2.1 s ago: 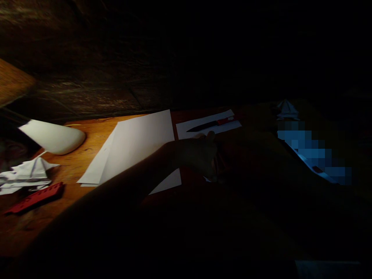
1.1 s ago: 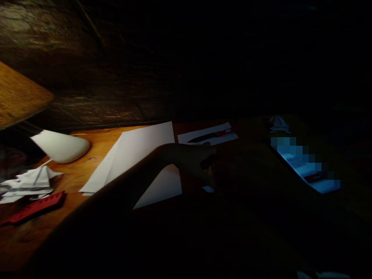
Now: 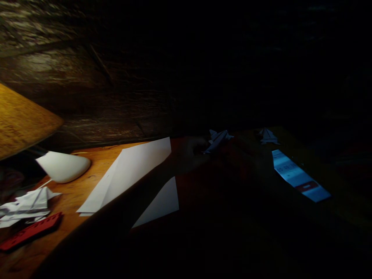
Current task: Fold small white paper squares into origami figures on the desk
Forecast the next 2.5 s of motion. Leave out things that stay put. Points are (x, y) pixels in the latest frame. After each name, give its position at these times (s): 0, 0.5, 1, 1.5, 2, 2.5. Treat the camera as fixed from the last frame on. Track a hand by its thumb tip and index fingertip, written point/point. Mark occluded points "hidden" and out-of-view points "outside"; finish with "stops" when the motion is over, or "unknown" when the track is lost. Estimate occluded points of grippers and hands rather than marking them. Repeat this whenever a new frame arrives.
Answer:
small white origami figure: (217, 140) (225, 146) (223, 151) (231, 243) (227, 249) (226, 246)
left hand: (214, 158)/(215, 154) (222, 154)/(211, 155) (212, 159)/(211, 157) (209, 236)/(221, 230) (213, 255)/(225, 234) (216, 233)/(223, 230)
right hand: (222, 156)/(222, 155) (220, 154)/(224, 153) (220, 155)/(222, 154) (239, 230)/(229, 230) (239, 253)/(228, 230) (237, 252)/(228, 228)

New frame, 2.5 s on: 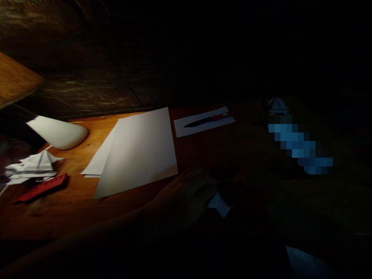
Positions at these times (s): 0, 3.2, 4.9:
small white origami figure: (220, 204) (217, 186) (215, 176)
left hand: (211, 194)/(218, 192) (216, 184)/(222, 175) (203, 203)/(208, 188)
right hand: (230, 208)/(223, 190) (220, 176)/(217, 161) (214, 180)/(212, 178)

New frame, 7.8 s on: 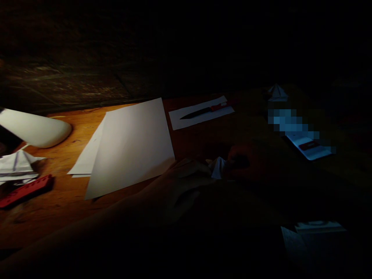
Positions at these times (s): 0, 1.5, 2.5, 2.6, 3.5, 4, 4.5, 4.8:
right hand: (225, 174)/(228, 170) (226, 169)/(227, 159) (228, 173)/(228, 162) (232, 176)/(227, 162) (234, 203)/(221, 176) (238, 209)/(223, 175) (233, 216)/(218, 180) (231, 211)/(218, 184)

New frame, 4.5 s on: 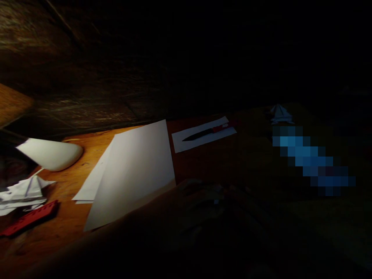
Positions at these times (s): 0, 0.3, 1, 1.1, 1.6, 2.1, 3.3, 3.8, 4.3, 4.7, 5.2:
left hand: (200, 223)/(222, 212) (200, 221)/(222, 211) (204, 228)/(217, 211) (207, 231)/(215, 211) (203, 224)/(220, 209) (209, 239)/(217, 218) (207, 228)/(214, 211) (206, 231)/(214, 212) (205, 225)/(222, 212) (201, 223)/(228, 210) (200, 219)/(230, 204)
right hand: (240, 262)/(222, 213) (238, 253)/(222, 218) (239, 250)/(223, 218) (239, 253)/(222, 219) (236, 253)/(221, 218) (236, 250)/(222, 216) (249, 240)/(223, 212) (250, 226)/(226, 200) (247, 241)/(224, 218) (248, 256)/(227, 222) (244, 249)/(227, 218)

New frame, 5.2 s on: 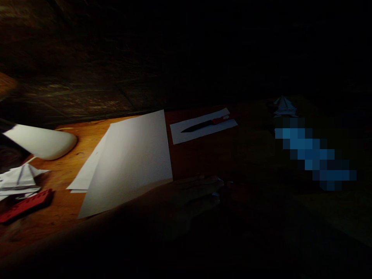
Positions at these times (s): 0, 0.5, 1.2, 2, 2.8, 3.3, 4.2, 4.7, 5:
small white origami figure: (220, 188) (214, 191) (213, 194) (220, 166) (218, 167) (216, 162) (222, 166) (226, 175) (219, 167)
left hand: (197, 210)/(229, 196) (200, 209)/(222, 203) (196, 160)/(198, 156) (211, 167)/(216, 169) (211, 166)/(213, 171) (209, 164)/(209, 164) (211, 173)/(212, 161) (210, 166)/(203, 170) (208, 164)/(199, 169)
right hand: (241, 239)/(225, 209) (233, 225)/(224, 203) (216, 186)/(203, 180) (216, 148)/(217, 152) (218, 151)/(225, 149) (219, 147)/(223, 149) (222, 155)/(222, 146) (219, 153)/(215, 149) (221, 159)/(216, 146)

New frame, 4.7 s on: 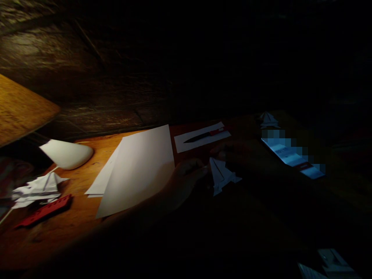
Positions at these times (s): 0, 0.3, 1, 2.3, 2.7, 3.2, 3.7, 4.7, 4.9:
small white origami figure: (221, 175) (216, 169) (220, 166) (219, 166) (218, 166) (220, 160) (219, 159) (206, 155) (209, 158)
left hand: (209, 169)/(204, 173) (207, 166)/(200, 171) (194, 164)/(193, 163) (198, 171)/(200, 172) (199, 171)/(201, 174) (199, 171)/(201, 172) (198, 170)/(201, 169) (198, 158)/(193, 164) (201, 161)/(195, 164)
right hand: (215, 157)/(213, 155) (217, 162)/(213, 152) (233, 138)/(233, 140) (227, 161)/(226, 163) (224, 164)/(225, 164) (232, 150)/(231, 154) (225, 159)/(226, 159) (219, 152)/(215, 154) (215, 159)/(212, 155)

